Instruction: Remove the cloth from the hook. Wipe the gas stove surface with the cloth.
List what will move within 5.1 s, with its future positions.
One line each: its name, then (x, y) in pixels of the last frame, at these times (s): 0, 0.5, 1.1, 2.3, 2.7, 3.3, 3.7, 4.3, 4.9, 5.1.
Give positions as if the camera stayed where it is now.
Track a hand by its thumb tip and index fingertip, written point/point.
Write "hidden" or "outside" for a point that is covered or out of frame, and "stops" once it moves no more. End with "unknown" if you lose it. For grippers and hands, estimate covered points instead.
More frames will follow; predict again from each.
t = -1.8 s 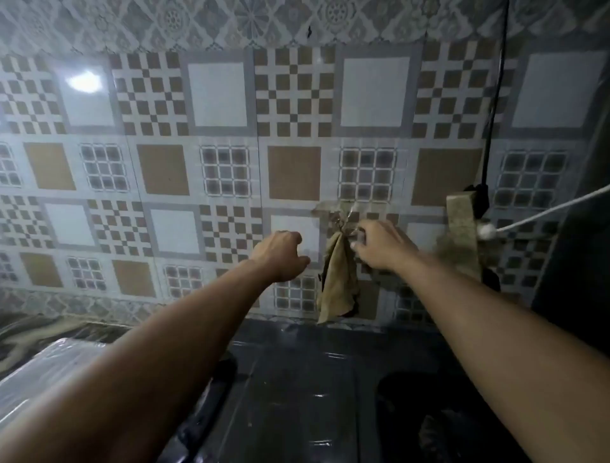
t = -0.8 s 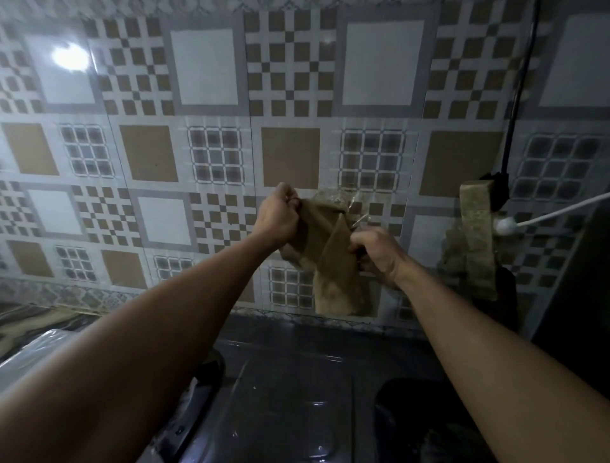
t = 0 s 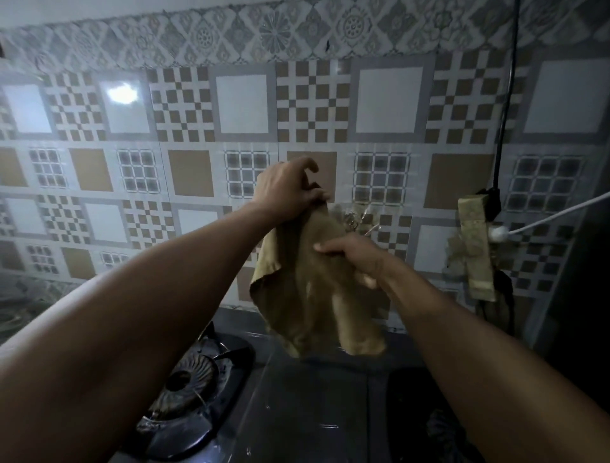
tan cleaning cloth: (313, 284) (323, 272) (319, 292) (303, 305) (313, 301) (302, 348) (274, 344) (203, 318) (165, 332) (173, 322)
left hand: (328, 187)/(318, 162) (277, 240)/(276, 279) (282, 257)/(272, 256) (308, 267)/(305, 277) (311, 277)/(320, 271) (213, 319)/(203, 313) (195, 334)/(176, 316) (161, 334)/(143, 314) (158, 333)/(117, 315) (155, 335)/(117, 319)
right hand: (314, 247)/(310, 250) (344, 219)/(322, 233) (340, 256)/(350, 251) (321, 288)/(302, 285) (342, 277)/(319, 309) (299, 330)/(306, 310) (265, 336)/(274, 313) (196, 320)/(196, 304) (158, 334)/(139, 328) (168, 328)/(161, 313)

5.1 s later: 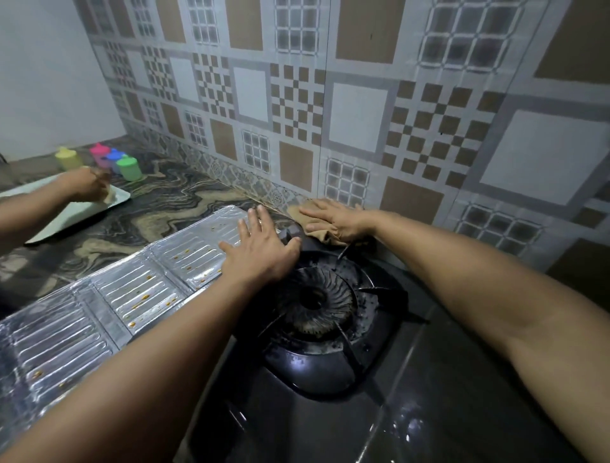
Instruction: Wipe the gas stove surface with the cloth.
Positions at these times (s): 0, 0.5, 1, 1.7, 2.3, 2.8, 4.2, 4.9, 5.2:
tan cleaning cloth: (313, 225) (399, 269) (419, 292) (406, 385) (401, 386) outside (151, 350) (226, 277) (276, 248)
left hand: (296, 235)/(259, 204) (296, 234)/(276, 209) (302, 236)/(296, 217) (316, 250)/(296, 213) (349, 351)/(335, 279) (341, 309)/(330, 273) (121, 276)/(157, 317) (165, 262)/(185, 299) (215, 243)/(228, 274)
right hand: (307, 229)/(299, 210) (402, 272)/(390, 246) (416, 291)/(410, 257) (382, 381)/(407, 325) (380, 377)/(411, 332) (319, 461)/(369, 391) (126, 340)/(176, 296) (224, 251)/(223, 256) (265, 224)/(270, 229)

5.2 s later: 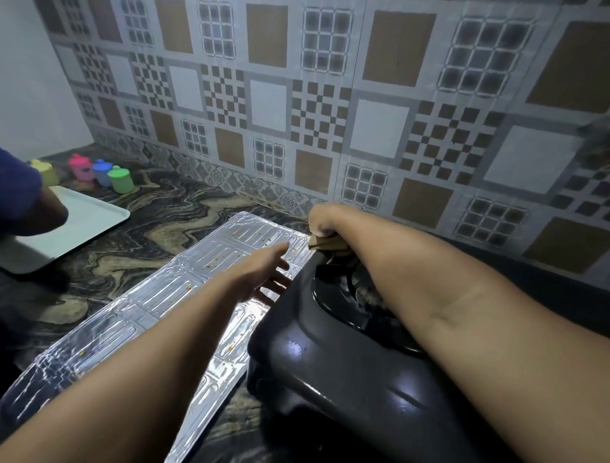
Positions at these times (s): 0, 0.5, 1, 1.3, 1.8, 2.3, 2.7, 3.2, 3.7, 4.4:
tan cleaning cloth: (330, 244) (363, 228) (406, 239) (468, 265) (525, 294) (602, 309) outside outside outside outside
left hand: (287, 243)/(292, 271) (351, 218)/(329, 225) (357, 227)/(343, 220) (358, 227)/(342, 226) (437, 245)/(425, 225) (538, 286)/(515, 266) outside/(585, 283) outside outside outside
right hand: (321, 224)/(320, 228) (358, 215)/(358, 217) (398, 219)/(388, 211) (460, 240)/(453, 233) (519, 271)/(519, 255) (592, 286)/(586, 276) outside outside outside outside

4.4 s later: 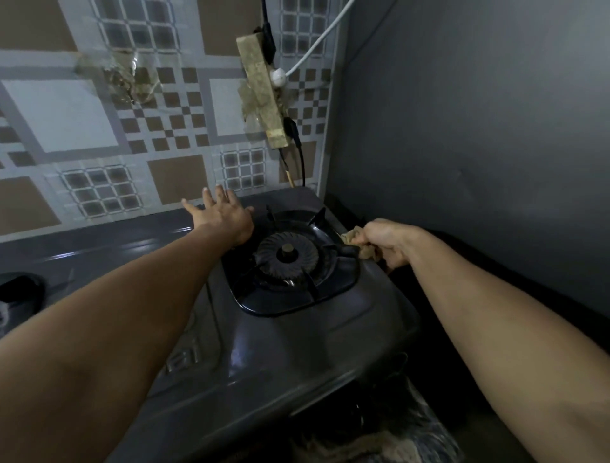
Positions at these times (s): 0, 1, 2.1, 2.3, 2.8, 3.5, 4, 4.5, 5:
tan cleaning cloth: (361, 245) (370, 284) (360, 292) (274, 344) (249, 351) (169, 288) (173, 232) (91, 291) (126, 290)
left hand: (249, 206)/(228, 188) (318, 260)/(303, 244) (322, 265)/(303, 240) (321, 263)/(301, 235) (219, 237)/(211, 224) (52, 265)/(34, 255) (30, 265)/(38, 262) (13, 259)/(7, 245) (12, 263)/(18, 257)
right hand: (359, 241)/(349, 248) (369, 298)/(378, 272) (357, 306)/(370, 286) (273, 371)/(283, 334) (243, 377)/(262, 337) (152, 293)/(181, 256) (156, 236)/(180, 215) (54, 294)/(56, 262) (112, 289)/(115, 259)

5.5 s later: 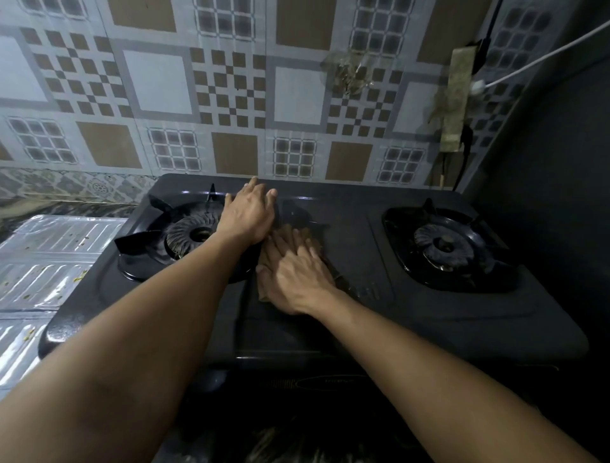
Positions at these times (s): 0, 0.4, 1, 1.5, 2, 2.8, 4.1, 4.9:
tan cleaning cloth: (281, 263) (350, 246) (321, 199) (315, 212) (295, 193) (290, 265) (447, 323) (557, 326)
left hand: (272, 191)/(265, 189) (275, 191)/(270, 196) (270, 187)/(266, 191) (273, 189)/(270, 196) (270, 187)/(261, 186) (267, 187)/(258, 185) (394, 254)/(405, 229) (403, 279)/(415, 241)
right hand: (261, 264)/(268, 232) (344, 243)/(355, 222) (345, 179)/(353, 168) (317, 209)/(309, 196) (285, 192)/(295, 177) (282, 271)/(282, 240) (456, 341)/(456, 303) (566, 334)/(566, 310)

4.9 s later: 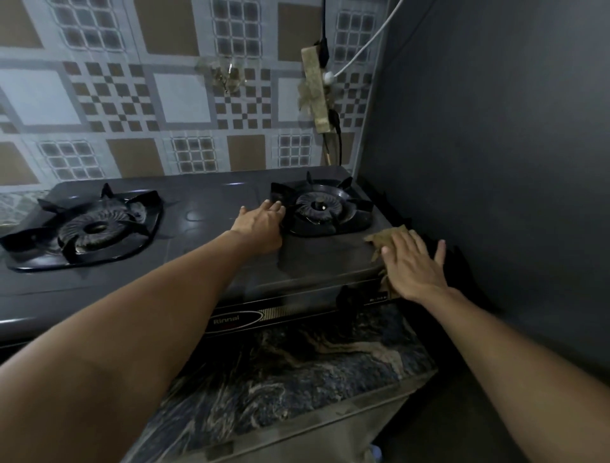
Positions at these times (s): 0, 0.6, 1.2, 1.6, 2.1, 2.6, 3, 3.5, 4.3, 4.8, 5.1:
tan cleaning cloth: (388, 244) (319, 251) (188, 278) (12, 315) outside outside (164, 286) (280, 267) (392, 289) (333, 263) (263, 269)
left hand: (273, 231)/(281, 202) (204, 241)/(200, 202) outside outside outside outside (87, 283)/(96, 270) (201, 277)/(204, 262) (265, 263)/(250, 264) (288, 264)/(282, 284) (255, 275)/(253, 282)
right hand: (388, 246)/(396, 232) (311, 261)/(316, 240) (189, 302)/(181, 254) (16, 334)/(3, 286) outside (30, 344)/outside (165, 322)/(158, 274) (275, 289)/(276, 248) (394, 267)/(395, 259) (327, 222)/(319, 229) (247, 230)/(245, 243)

